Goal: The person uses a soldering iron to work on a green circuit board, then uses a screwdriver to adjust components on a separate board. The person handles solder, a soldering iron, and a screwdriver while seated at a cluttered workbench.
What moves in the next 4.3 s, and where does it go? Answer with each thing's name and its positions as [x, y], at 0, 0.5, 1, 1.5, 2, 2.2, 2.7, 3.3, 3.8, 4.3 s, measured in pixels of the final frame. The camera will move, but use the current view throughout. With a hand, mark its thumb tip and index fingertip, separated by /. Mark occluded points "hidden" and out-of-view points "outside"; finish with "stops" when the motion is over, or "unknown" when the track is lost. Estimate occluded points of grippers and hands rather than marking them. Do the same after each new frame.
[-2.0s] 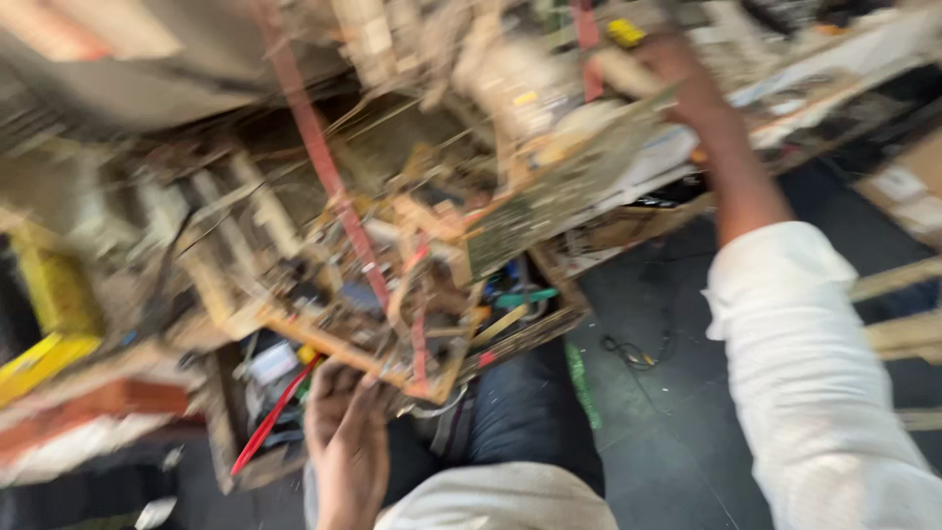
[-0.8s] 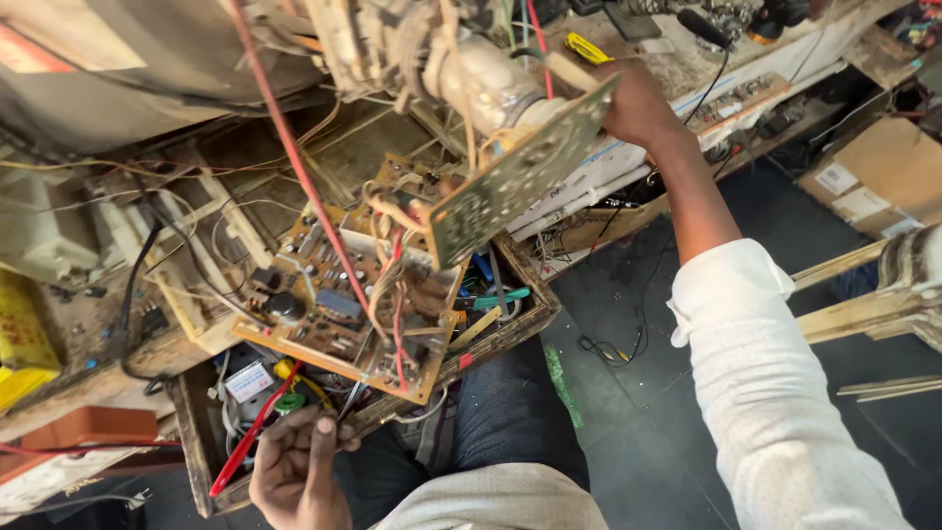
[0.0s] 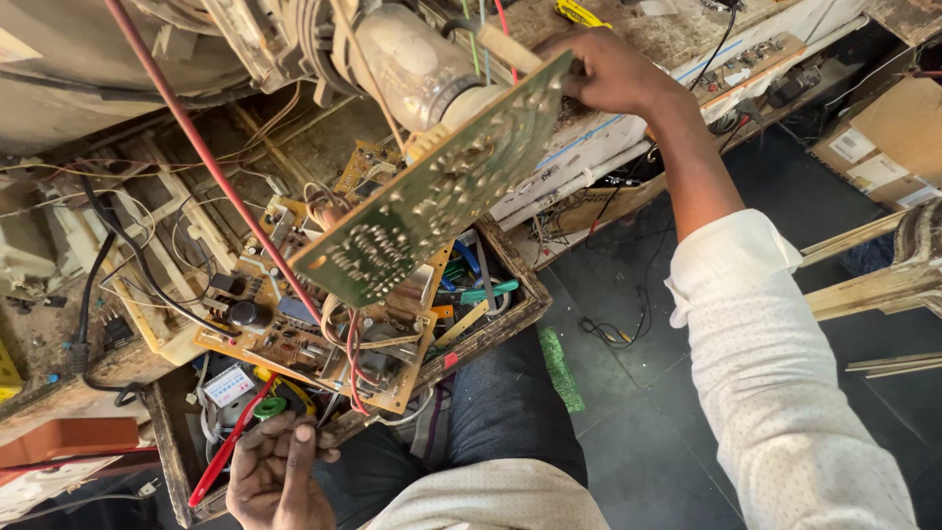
brown circuit board: [336, 302] [336, 302] [336, 302] [336, 302] [336, 302] [336, 302] [288, 290] [287, 290] [283, 294] [279, 289]
left hand: [300, 428]/[286, 417] [300, 430]/[287, 418] [294, 434]/[279, 421] [283, 433]/[273, 417] outside/[344, 517] outside/[313, 525] [231, 469]/[232, 454] [228, 460]/[227, 446] [218, 459]/[171, 436] [226, 457]/[224, 433]
right hand: [555, 86]/[527, 62] [567, 29]/[576, 5] [562, 53]/[555, 40] [589, 61]/[573, 31] [381, 502]/[303, 514] [338, 517]/outside [264, 423]/[182, 383] [247, 433]/[197, 388] [213, 448]/[165, 412] [201, 458]/[158, 431]

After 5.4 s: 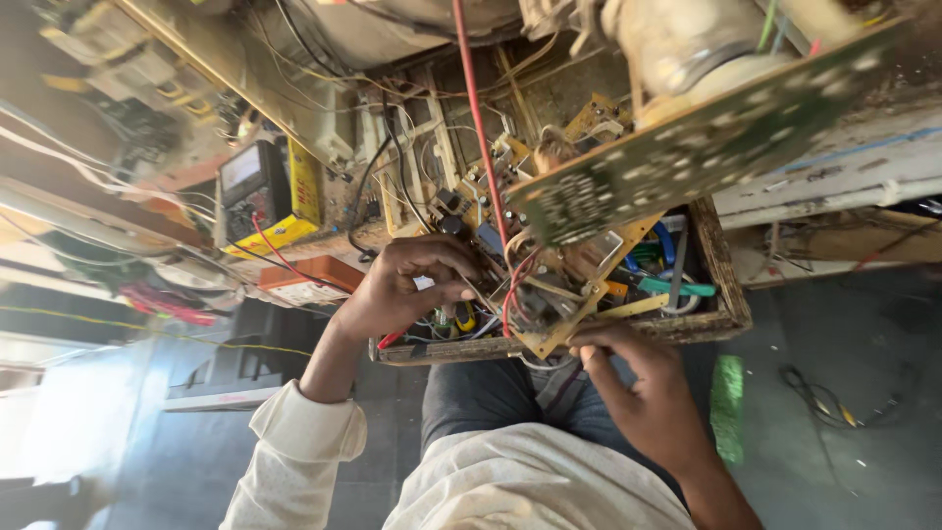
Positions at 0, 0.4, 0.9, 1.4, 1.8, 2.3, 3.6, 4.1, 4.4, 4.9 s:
brown circuit board: [542, 258] [543, 270] [540, 232] [523, 182] [517, 172] [527, 187] [528, 158] stops
left hand: [466, 294]/[472, 277] [467, 291]/[465, 276] [464, 297]/[469, 277] [441, 269]/[445, 251] [459, 265]/[463, 251] [464, 268]/[457, 254] [445, 276]/[438, 274] [452, 278]/[443, 276] stops
right hand: [587, 351]/[577, 342] [605, 335]/[597, 305] [607, 309]/[627, 238] [596, 229]/[585, 180] [853, 115]/[893, 77] [888, 116]/[929, 82] [459, 258]/[446, 241] [465, 256]/[449, 244] [471, 259]/[446, 243] [475, 254]/[447, 248]

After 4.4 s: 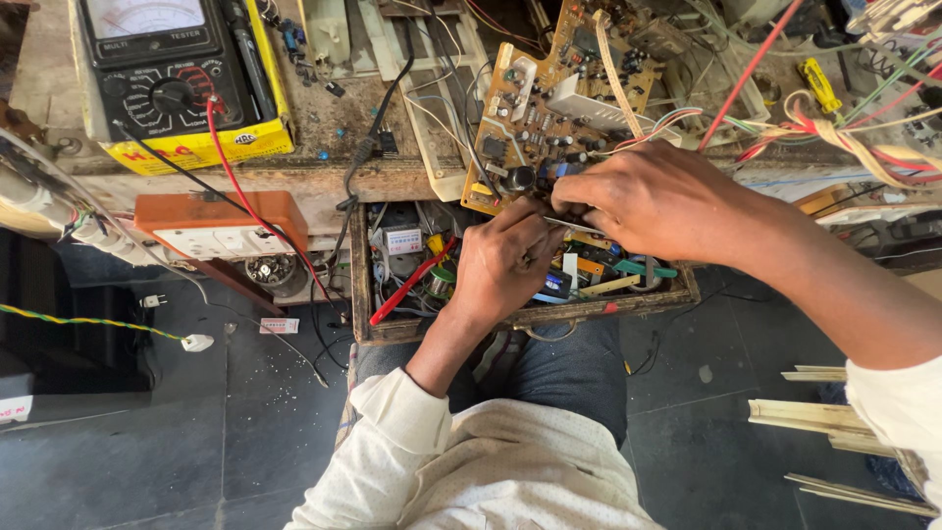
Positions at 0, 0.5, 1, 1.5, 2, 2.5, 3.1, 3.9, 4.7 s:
right hand: [597, 216]/[560, 197] [606, 211]/[565, 202] [617, 221]/[556, 203] [610, 219]/[572, 210] [618, 221]/[563, 200] [615, 215]/[562, 191] [619, 213]/[565, 194] [604, 220]/[551, 203] [608, 210]/[566, 204]

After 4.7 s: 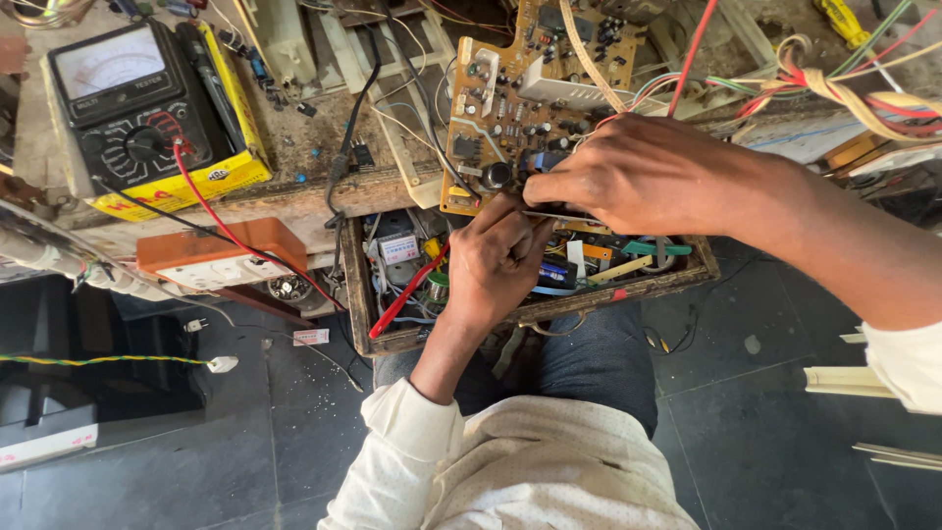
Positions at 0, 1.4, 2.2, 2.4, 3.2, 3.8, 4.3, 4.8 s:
brown circuit board: [542, 110] [545, 109] [561, 115] [561, 112] [614, 95] [597, 99] [598, 97] [627, 101]
left hand: [549, 223]/[527, 240] [552, 227]/[522, 247] [557, 227]/[513, 252] [556, 227]/[512, 253] [597, 215]/[610, 199] [593, 208]/[634, 188] [603, 197]/[626, 196] [593, 183]/[605, 184]
right hand: [595, 197]/[549, 196] [618, 229]/[601, 175] [595, 248]/[606, 192] [609, 240]/[623, 186] [740, 255]/[735, 244] [634, 253]/[615, 235] [621, 222]/[608, 208] [608, 241]/[588, 212]

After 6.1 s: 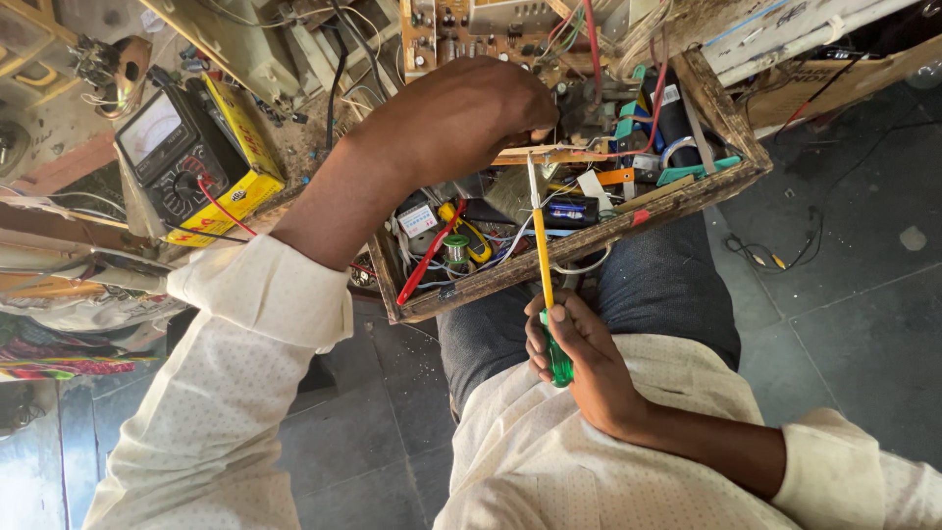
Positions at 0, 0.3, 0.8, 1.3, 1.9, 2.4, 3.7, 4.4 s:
brown circuit board: [508, 41] [507, 42] [505, 45] [508, 46] [511, 45] [509, 40] [538, 37] [535, 34]
screwdriver with green handle and yellow shaft: [546, 277] [544, 277] [546, 277] [545, 278] [551, 281] [542, 278] [572, 302] [571, 291]
left hand: [507, 126]/[529, 127] [498, 126]/[539, 126] [495, 127]/[537, 127] [500, 128]/[537, 126] [502, 129]/[541, 127] [492, 143]/[548, 131] [516, 157]/[567, 139] [524, 161]/[540, 150]
right hand: [554, 310]/[529, 317] [554, 308]/[528, 316] [554, 311]/[528, 316] [554, 311]/[528, 316] [558, 318]/[537, 310] [553, 301]/[533, 311] [574, 252]/[553, 258] [573, 237]/[545, 245]

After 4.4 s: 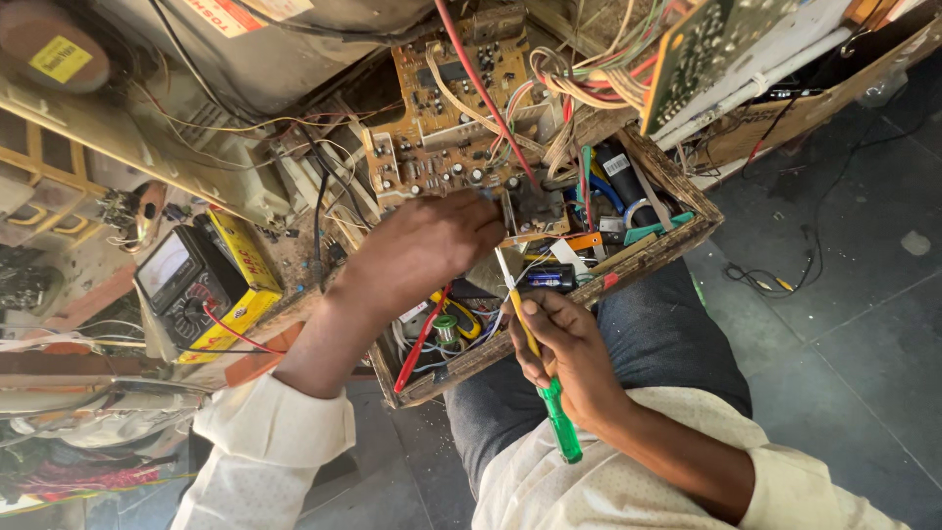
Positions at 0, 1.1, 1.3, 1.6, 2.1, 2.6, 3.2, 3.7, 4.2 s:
screwdriver with green handle and yellow shaft: [536, 355] [528, 367] [534, 368] [533, 358] [526, 371] [522, 355] [517, 362] [524, 361] [514, 368]
left hand: [473, 245]/[485, 234] [483, 268]/[503, 226] [481, 267]/[501, 226] [486, 258]/[499, 221] [475, 271]/[497, 226] [479, 264]/[495, 224] [474, 276]/[492, 227] [469, 276]/[488, 225] [471, 264]/[487, 220]
right hand: [529, 304]/[507, 314] [526, 306]/[511, 318] [531, 308]/[511, 314] [519, 298]/[504, 306] [524, 294]/[507, 305] [515, 290]/[500, 307] [517, 287]/[512, 310] [518, 288]/[503, 307] [510, 290]/[495, 310]

